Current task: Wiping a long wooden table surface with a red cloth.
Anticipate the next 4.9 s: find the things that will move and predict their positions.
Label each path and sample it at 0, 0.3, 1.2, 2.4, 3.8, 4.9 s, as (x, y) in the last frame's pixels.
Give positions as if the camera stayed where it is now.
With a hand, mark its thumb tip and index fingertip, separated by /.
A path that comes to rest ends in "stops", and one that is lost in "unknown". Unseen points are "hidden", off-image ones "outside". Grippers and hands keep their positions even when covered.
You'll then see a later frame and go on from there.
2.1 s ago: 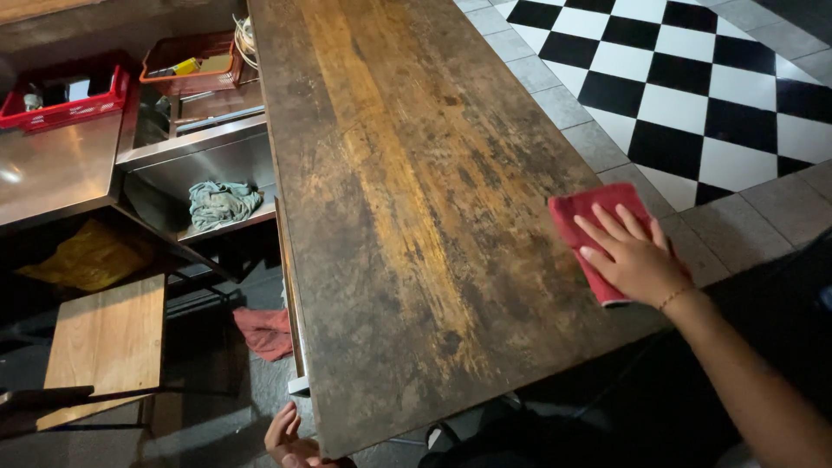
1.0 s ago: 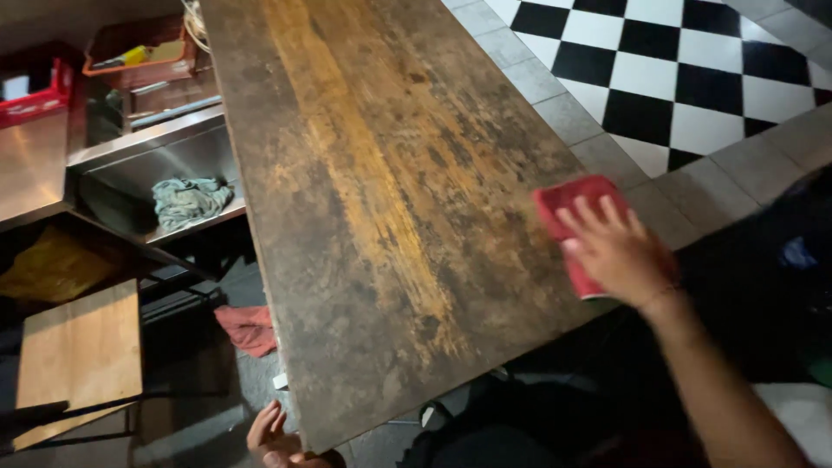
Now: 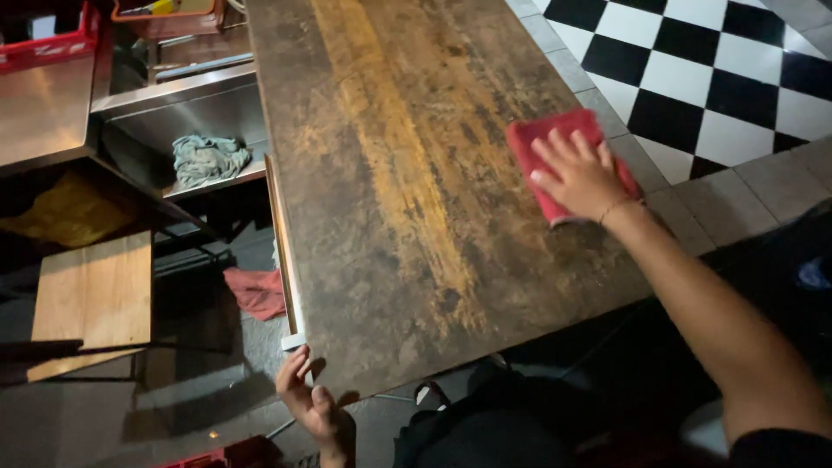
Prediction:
folded red cloth: (568, 166) (411, 322) (478, 156) (474, 250) (426, 308) (417, 294)
left hand: (317, 391)/(300, 361) (316, 404)/(294, 360) (351, 390)/(294, 360) (313, 179)/(271, 169) (303, 169)/(285, 150) (285, 142)/(274, 143)
right hand: (529, 180)/(525, 162) (412, 361)/(370, 324) (432, 178)/(427, 154) (477, 291)/(436, 267) (447, 349)/(403, 353) (431, 331)/(391, 332)

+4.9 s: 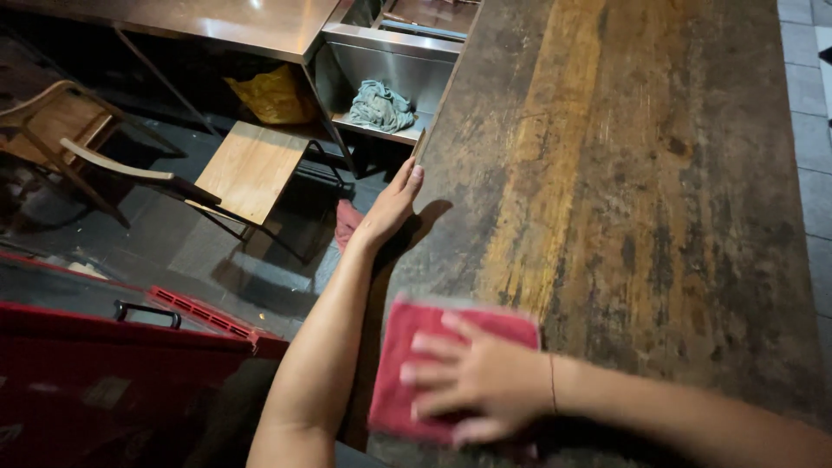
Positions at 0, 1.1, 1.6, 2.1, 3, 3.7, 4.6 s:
folded red cloth: (456, 374) (517, 255) (604, 197) (739, 185) (631, 326) (710, 331) (732, 438)
left hand: (422, 166)/(417, 156) (417, 165)/(421, 161) (412, 170)/(416, 162) (417, 170)/(432, 175) (427, 167)/(427, 160) (417, 161)/(420, 161) (405, 174)/(423, 176)
right hand: (447, 419)/(412, 394) (493, 279)/(470, 260) (556, 214)/(561, 180) (675, 178)/(697, 152) (592, 357)/(580, 304) (644, 352)/(653, 300) (673, 448)/(684, 393)

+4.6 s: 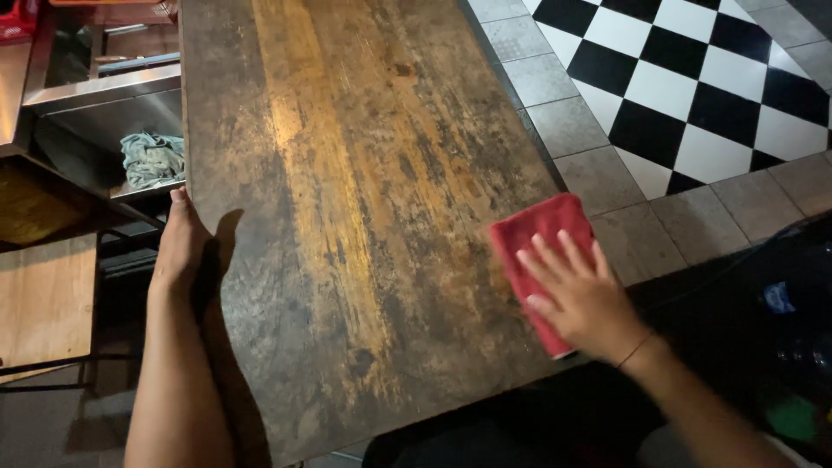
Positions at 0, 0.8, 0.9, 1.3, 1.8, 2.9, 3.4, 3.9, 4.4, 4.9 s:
folded red cloth: (554, 270) (490, 313) (564, 280) (479, 304) (413, 318) (281, 330) (248, 357) (221, 332) (207, 245) (220, 193)
left hand: (174, 188)/(207, 183) (191, 191)/(195, 183) (194, 190)/(192, 184) (195, 190)/(183, 178) (195, 191)/(173, 174) (162, 193)/(176, 180) (173, 206)/(187, 193) (80, 383)/(161, 321) (173, 446)/(161, 390) (182, 443)/(179, 387)
right hand: (525, 303)/(514, 257) (465, 342)/(462, 311) (519, 297)/(528, 256) (450, 333)/(451, 298) (399, 357)/(383, 309) (271, 371)/(249, 360) (252, 404)/(207, 392) (244, 364)/(185, 366) (203, 278)/(156, 265) (214, 227)/(174, 201)

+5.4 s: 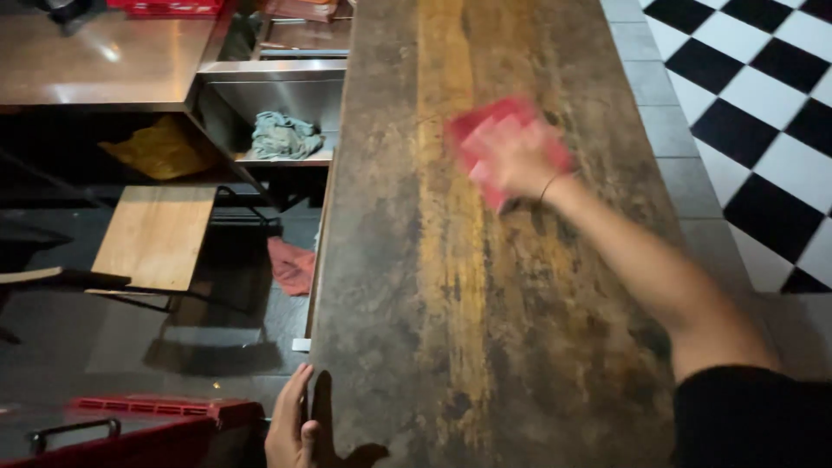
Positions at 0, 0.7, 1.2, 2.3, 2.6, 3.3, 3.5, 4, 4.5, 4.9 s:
folded red cloth: (508, 152) (574, 265) (602, 346) (633, 311) (490, 388) (453, 265) (373, 405) (334, 394) (356, 271) (499, 188)
left hand: (309, 422)/(310, 372) (321, 419)/(314, 364) (329, 409)/(315, 350) (243, 439)/(278, 358) (238, 444)/(278, 360) (235, 458)/(277, 369) (231, 466)/(274, 370) outside/(224, 390) outside/(225, 397) outside/(250, 389)
right hand: (477, 174)/(477, 141) (552, 290)/(538, 246) (572, 372)/(561, 316) (583, 320)/(584, 282) (476, 423)/(447, 382) (424, 303)/(394, 269) outside/(327, 431) (336, 440)/(284, 425) (355, 314)/(312, 295) (461, 215)/(448, 181)

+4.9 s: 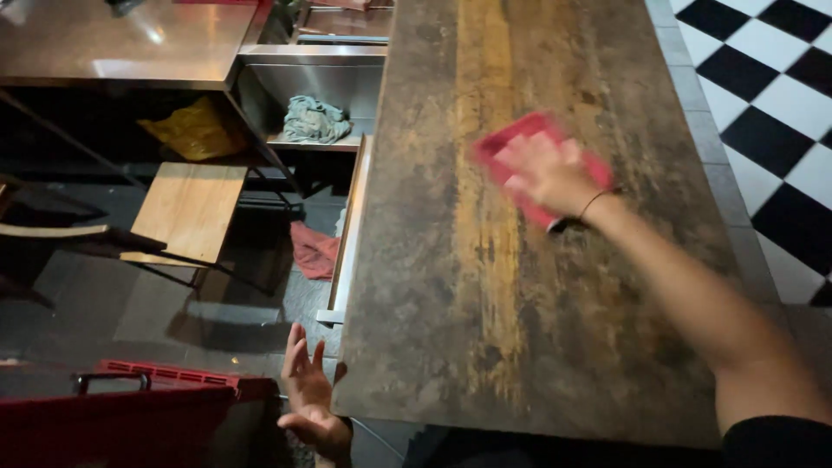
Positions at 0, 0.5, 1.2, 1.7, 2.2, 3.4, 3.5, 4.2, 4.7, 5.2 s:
folded red cloth: (541, 170) (639, 260) (630, 358) (658, 334) (740, 298) (747, 185) (790, 263) (735, 168) (733, 154) (720, 144)
left hand: (281, 420)/(302, 345) (296, 381)/(324, 344) (345, 382)/(331, 330) unknown
right hand: (502, 195)/(490, 164) (593, 283)/(585, 239) (603, 385)/(592, 336) (637, 373)/(615, 327) (729, 335)/(697, 303) (761, 243)/(738, 218) (821, 293)/(783, 284) (757, 195)/(724, 186) (750, 174)/(721, 168) (749, 160)/(723, 158)

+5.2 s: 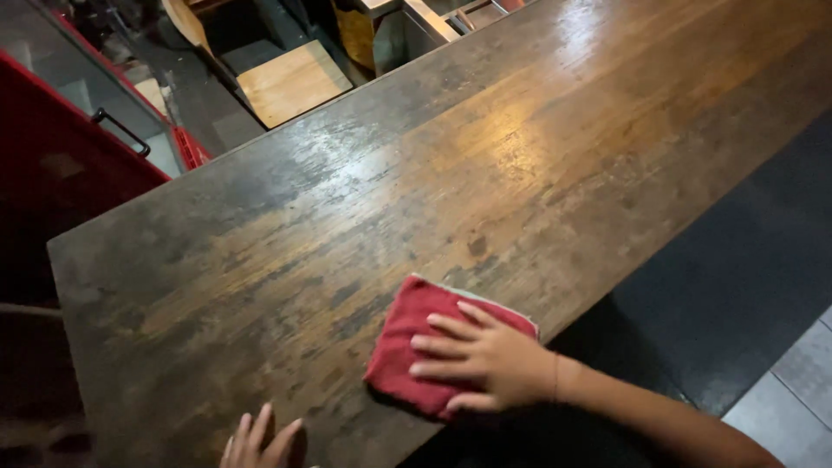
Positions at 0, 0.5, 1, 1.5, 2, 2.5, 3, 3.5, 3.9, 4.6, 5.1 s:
folded red cloth: (449, 348) (530, 317) (553, 281) (508, 262) (494, 246) (459, 214) (447, 187) (418, 192) (387, 282) (388, 234) (394, 235)
left hand: (304, 452)/(295, 417) (270, 455)/(246, 419) (249, 456)/(238, 431) (268, 454)/(248, 430) (268, 453)/(243, 432) (296, 439)/(270, 418) outside outside/(257, 463) outside outside outside
right hand: (454, 395)/(421, 356) (528, 370)/(500, 320) (549, 336)/(524, 292) (509, 325)/(473, 278) (492, 299)/(459, 266) (454, 262)/(425, 236) (428, 233)/(400, 207) (387, 224)/(370, 202) (401, 315)/(371, 314) (400, 286)/(352, 273) (406, 282)/(368, 270)

